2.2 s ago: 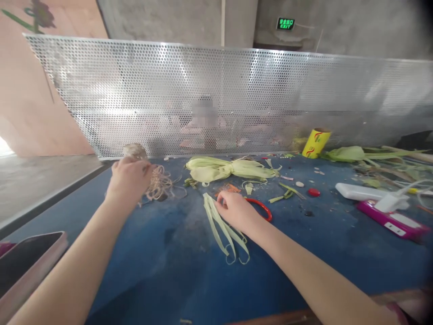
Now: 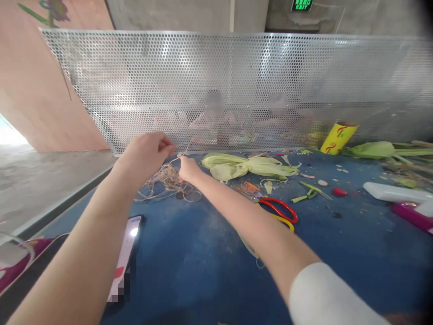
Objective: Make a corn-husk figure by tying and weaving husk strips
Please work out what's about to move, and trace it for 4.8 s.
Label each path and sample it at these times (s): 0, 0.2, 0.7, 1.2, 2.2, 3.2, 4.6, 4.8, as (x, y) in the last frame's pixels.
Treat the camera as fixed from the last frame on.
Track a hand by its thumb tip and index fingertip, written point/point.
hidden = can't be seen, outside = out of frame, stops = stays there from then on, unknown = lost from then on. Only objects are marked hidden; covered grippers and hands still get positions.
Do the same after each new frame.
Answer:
red and yellow scissors: (272, 209) (272, 209) (270, 211) (287, 222) (194, 203) hidden (291, 218) (301, 228)
tangle of twine: (168, 182) (172, 185) (174, 187) (172, 188) (176, 190) (173, 190) (166, 183) (166, 183)
left hand: (174, 149)/(174, 154) (176, 162)/(175, 165) (180, 168)/(181, 170) (177, 160)/(179, 163) (185, 164)/(185, 167) (179, 156)/(184, 160) unknown
right hand: (177, 167)/(179, 163) (225, 186)/(227, 187) (274, 217)/(271, 205) (270, 220)/(284, 212) (183, 205)/(199, 207) unknown

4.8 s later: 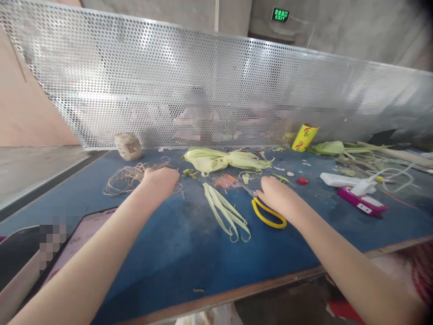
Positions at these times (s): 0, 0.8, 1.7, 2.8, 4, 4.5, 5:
red and yellow scissors: (264, 206) (265, 197) stops
bunch of thin corn husk strips: (224, 210) (220, 209) (208, 200) (201, 198) (203, 206) (193, 170) (194, 182)
right hand: (252, 196)/(256, 195) (220, 206)/(218, 206) (206, 199)/(205, 201) (203, 193)/(211, 200) (208, 208)/(211, 217) (195, 192)/(191, 189) (198, 205)/(199, 207)

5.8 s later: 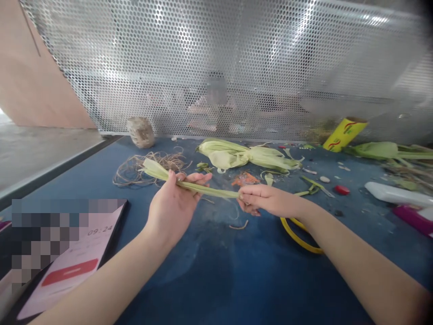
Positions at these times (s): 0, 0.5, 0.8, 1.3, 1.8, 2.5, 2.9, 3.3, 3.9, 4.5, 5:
bunch of thin corn husk strips: (195, 187) (199, 189) (205, 194) (191, 192) (216, 188) (187, 167) (182, 165) (182, 164) (169, 166) (209, 190) (212, 215)
short piece of twine: (207, 200) (207, 200) (207, 200) (207, 200) (207, 200) (207, 200) (190, 208) (208, 174) (217, 182) (222, 197) (215, 230)
left hand: (173, 174)/(182, 182) (192, 172)/(204, 187) (205, 178)/(214, 195) (177, 172)/(185, 183) (226, 195)/(238, 204) (196, 171)/(201, 175) (194, 173)/(198, 180) (195, 172)/(200, 174) (210, 189)/(212, 194) (215, 201)/(213, 215) (220, 229)/(217, 240)
right hand: (239, 197)/(245, 210) (221, 216)/(207, 196) (219, 216)/(219, 220) (232, 214)/(240, 227) (226, 195)/(235, 210) (211, 206)/(206, 207) (203, 207)/(196, 209) (218, 176)/(214, 175) (214, 179)/(218, 172) (227, 204)/(224, 182) (220, 235)/(219, 235)

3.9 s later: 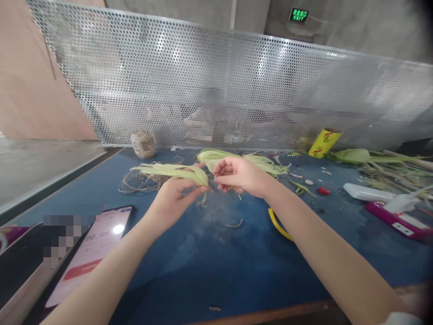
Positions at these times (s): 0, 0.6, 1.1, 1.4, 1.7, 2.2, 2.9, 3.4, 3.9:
bunch of thin corn husk strips: (177, 172) (209, 190) (212, 209) (220, 219) (227, 209) (234, 211) (241, 216) (244, 217) (251, 216)
short piece of twine: (215, 183) (220, 193) (215, 220) (211, 225) (211, 220) (210, 222) (216, 192) (214, 194) (214, 190)
left hand: (210, 189)/(212, 193) (214, 198)/(213, 210) (219, 220)/(216, 231) (218, 228)/(216, 239) (220, 221)/(221, 234) (217, 226)/(215, 234) (212, 199)/(215, 206) (213, 198)/(207, 194) (209, 193)/(210, 184)
right hand: (213, 181)/(216, 175) (224, 199)/(221, 182) (219, 222)/(218, 223) (216, 233)/(215, 234) (214, 223)/(210, 224) (218, 233)/(214, 231) (213, 203)/(213, 192) (214, 193)/(219, 190) (217, 195)/(217, 195)

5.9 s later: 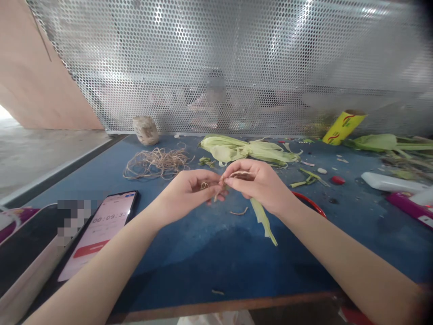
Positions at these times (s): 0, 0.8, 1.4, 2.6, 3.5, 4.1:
bunch of thin corn husk strips: (256, 204) (240, 181) (237, 188) (234, 197) (236, 203) (252, 209)
short piece of twine: (222, 180) (221, 182) (220, 186) (218, 196) (207, 191) (219, 175)
left hand: (223, 188)/(226, 194) (219, 190)/(221, 192) (222, 186)/(225, 194) (218, 185)/(216, 190) (207, 175)/(202, 180) (207, 177)/(210, 177)
right hand: (227, 183)/(224, 182) (230, 180)/(222, 175) (229, 184)/(221, 187) (224, 196)/(222, 203) (216, 213)/(230, 218) (224, 178)/(218, 179)

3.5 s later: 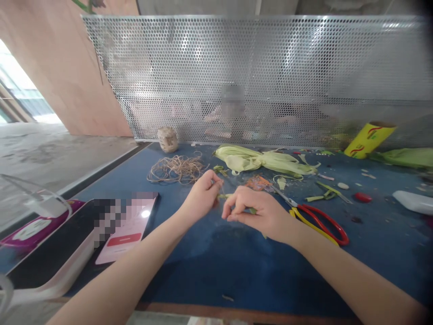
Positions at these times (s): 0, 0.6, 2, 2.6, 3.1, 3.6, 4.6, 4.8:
bunch of thin corn husk strips: (249, 209) (265, 217) (264, 206) (261, 200) (256, 192) (254, 194) (254, 191) (255, 191)
short piece of twine: (223, 196) (234, 182) (238, 182) (233, 196) (240, 192) (238, 190) (243, 187) (243, 188)
left hand: (222, 181)/(218, 185) (223, 183)/(226, 184) (229, 187)/(233, 170) (231, 197)/(235, 200) (235, 196)/(236, 202) (238, 192)/(238, 201) (176, 201)/(174, 200) (175, 196)/(175, 196)
right hand: (231, 217)/(243, 222) (239, 185)/(232, 186) (243, 183)/(238, 186) (240, 198)/(238, 198) (247, 190)/(242, 188) (244, 192)/(240, 193) (249, 188)/(244, 188) (249, 188)/(244, 188)

